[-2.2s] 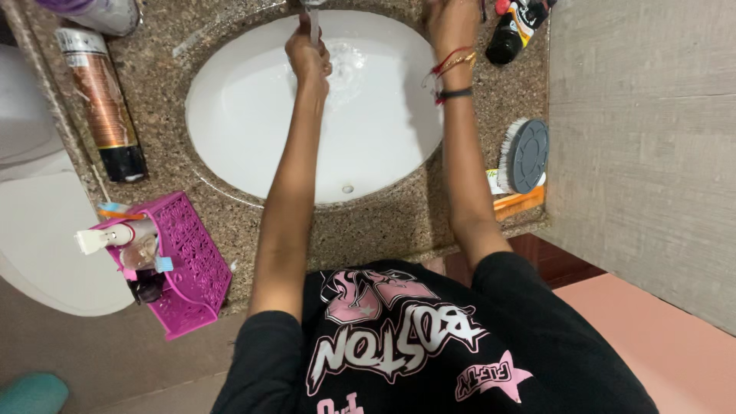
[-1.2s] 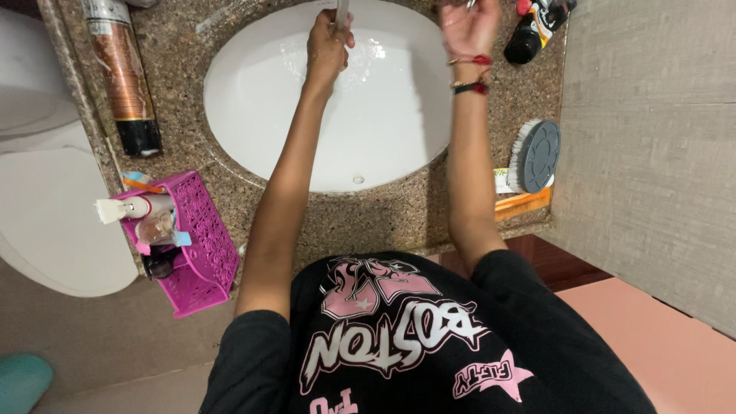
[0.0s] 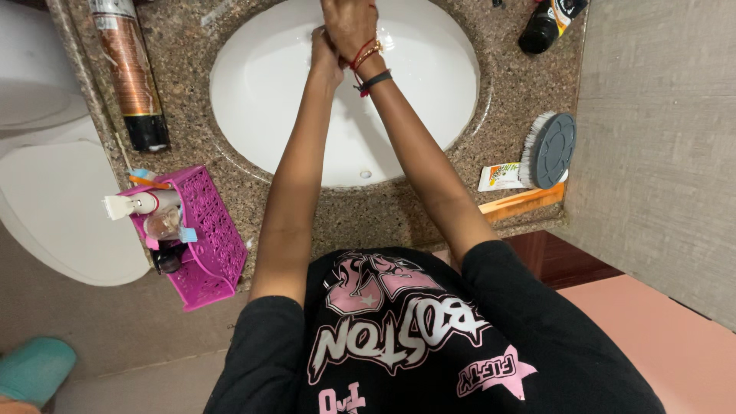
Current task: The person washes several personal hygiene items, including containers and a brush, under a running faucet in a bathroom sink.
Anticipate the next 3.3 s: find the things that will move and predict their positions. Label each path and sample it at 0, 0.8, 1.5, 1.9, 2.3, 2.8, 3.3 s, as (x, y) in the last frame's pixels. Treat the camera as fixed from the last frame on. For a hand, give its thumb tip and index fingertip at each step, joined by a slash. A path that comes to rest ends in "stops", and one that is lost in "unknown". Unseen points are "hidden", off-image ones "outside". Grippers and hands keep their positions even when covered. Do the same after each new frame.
black face wash tube: (549, 23) (549, 23) (549, 23) (549, 23) (549, 23) (549, 23) (552, 40)
thin white razor handle: hidden (226, 152) (112, 271) (151, 253) (181, 221) hidden hidden
small metal grooming tool: hidden (267, 122) (206, 201) (174, 243) hidden hidden hidden
left hand: (325, 25)/(339, 34) (205, 167)/(213, 150) (113, 274)/(95, 266) (152, 251)/(128, 241) (165, 237)/(148, 231) (321, 168)/(316, 158) (370, 90)/(367, 74)
right hand: outside/(334, 12) (259, 131)/(254, 122) (164, 217)/(136, 213) (208, 165)/(197, 153) (374, 103)/(373, 89) (474, 85)/(486, 68) (535, 34)/(580, 18)

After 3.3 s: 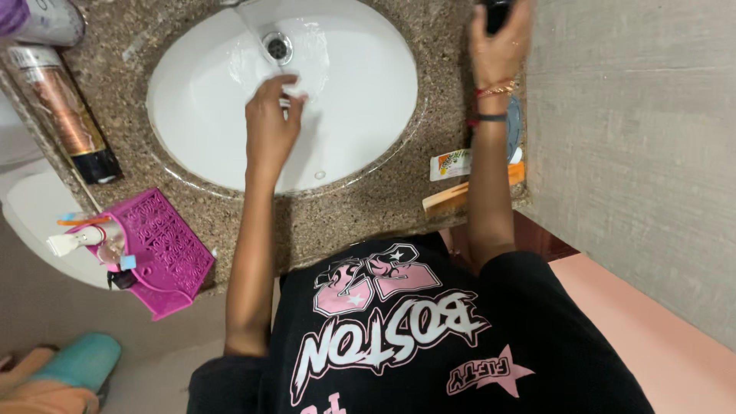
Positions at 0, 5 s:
black face wash tube: (496, 14) (19, 322)
left hand: (301, 97)/(295, 80) (66, 321)/(1, 330)
right hand: (478, 9)/outside (221, 175)/(220, 150)

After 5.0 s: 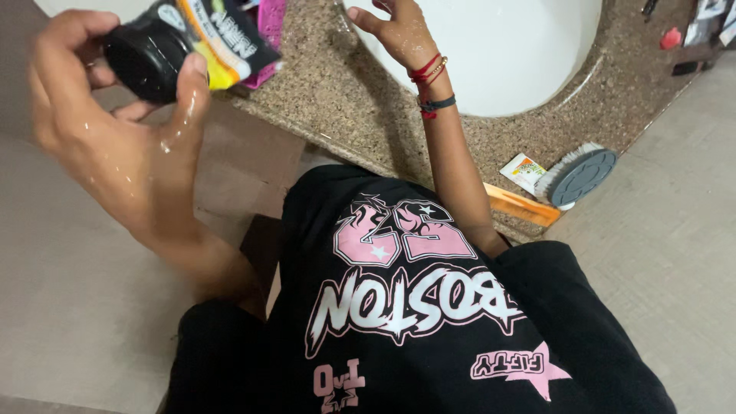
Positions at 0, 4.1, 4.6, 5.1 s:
small black razor head: (650, 8) outside outside hidden
left hand: (195, 81)/(120, 34) outside outside outside
right hand: (352, 15)/outside outside unknown

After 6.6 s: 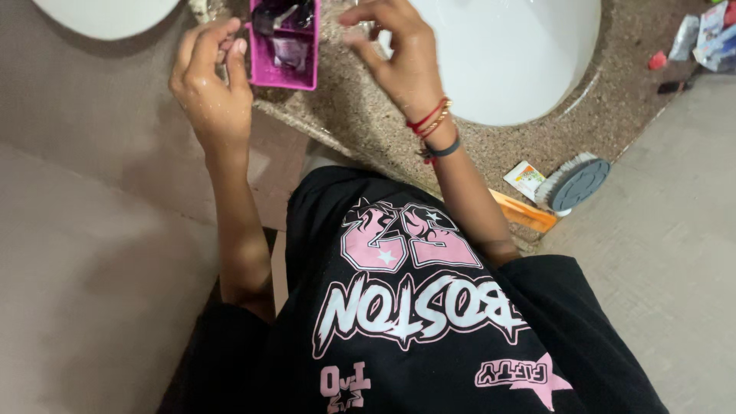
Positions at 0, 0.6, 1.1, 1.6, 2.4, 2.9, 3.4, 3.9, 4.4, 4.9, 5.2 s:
left hand: (235, 41)/(233, 22) outside outside outside outside outside outside outside outside outside outside
right hand: (345, 40)/(348, 22) (623, 45)/(633, 40) unknown

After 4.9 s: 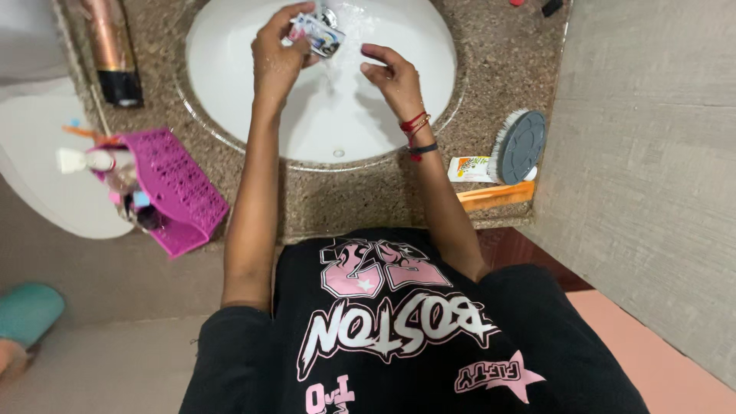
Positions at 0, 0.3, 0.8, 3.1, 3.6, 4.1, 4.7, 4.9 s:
white and blue printed sachet: (317, 36) (264, 102) (157, 250) hidden hidden hidden hidden hidden
silver foil sachet: hidden outside outside (393, 14) outside (356, 8) (322, 29) hidden
white printed sachet: hidden hidden (470, 65) hidden hidden outside outside outside
left hand: (309, 43)/(311, 10) (260, 102)/(251, 83) (158, 255)/(151, 246) (388, 8)/(396, 7) outside (349, 1)/(351, 0) (318, 15)/(322, 4) (313, 12)/outside
right hand: (362, 67)/(363, 48) (278, 107)/(278, 86) (272, 159)/(266, 140) (419, 33)/(419, 1) unknown

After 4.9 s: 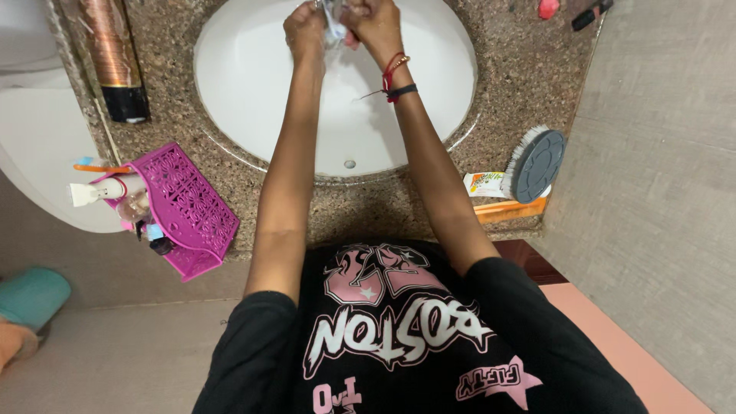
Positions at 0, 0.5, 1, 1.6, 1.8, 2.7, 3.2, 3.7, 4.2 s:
silver foil sachet: hidden hidden hidden (161, 238) (196, 220) hidden hidden hidden hidden
white printed sachet: (333, 21) (344, 21) (322, 51) (167, 231) (198, 215) hidden hidden hidden hidden
left hand: (317, 19)/(327, 6) (321, 7)/(326, 12) (300, 44)/(291, 47) (167, 237)/(157, 232) (197, 224)/(186, 216) (195, 197)/(176, 193) outside outside outside
right hand: (345, 12)/(345, 16) (342, 31)/(345, 20) (347, 58)/(353, 49) (381, 126)/(386, 111) (378, 131)/(382, 115) (401, 115)/(408, 100) outside outside outside

